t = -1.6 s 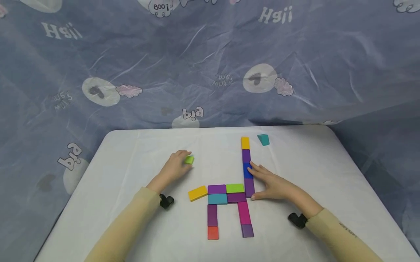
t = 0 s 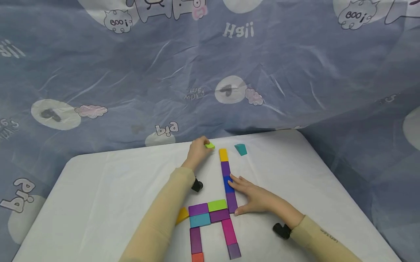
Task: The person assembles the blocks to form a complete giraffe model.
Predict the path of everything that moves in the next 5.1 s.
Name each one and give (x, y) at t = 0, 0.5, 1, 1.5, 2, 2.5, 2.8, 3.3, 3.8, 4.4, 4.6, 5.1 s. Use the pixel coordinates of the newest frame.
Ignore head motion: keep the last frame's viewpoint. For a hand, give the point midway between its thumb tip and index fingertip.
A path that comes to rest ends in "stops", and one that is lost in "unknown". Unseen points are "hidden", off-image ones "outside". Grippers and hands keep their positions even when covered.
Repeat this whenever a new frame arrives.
small lime green square block: (210, 146) (213, 147) (214, 147) (219, 147) stops
left hand: (215, 147) (217, 148) (217, 147) (221, 148) (223, 148) (222, 150) (222, 150) (210, 179) (190, 223) (200, 239) stops

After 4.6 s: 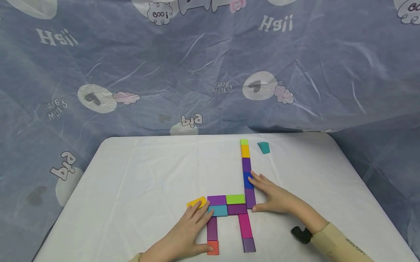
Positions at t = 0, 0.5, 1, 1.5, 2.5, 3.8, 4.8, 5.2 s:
teal triangular block: (264, 147) (264, 147) (264, 147) (263, 145) (257, 144) stops

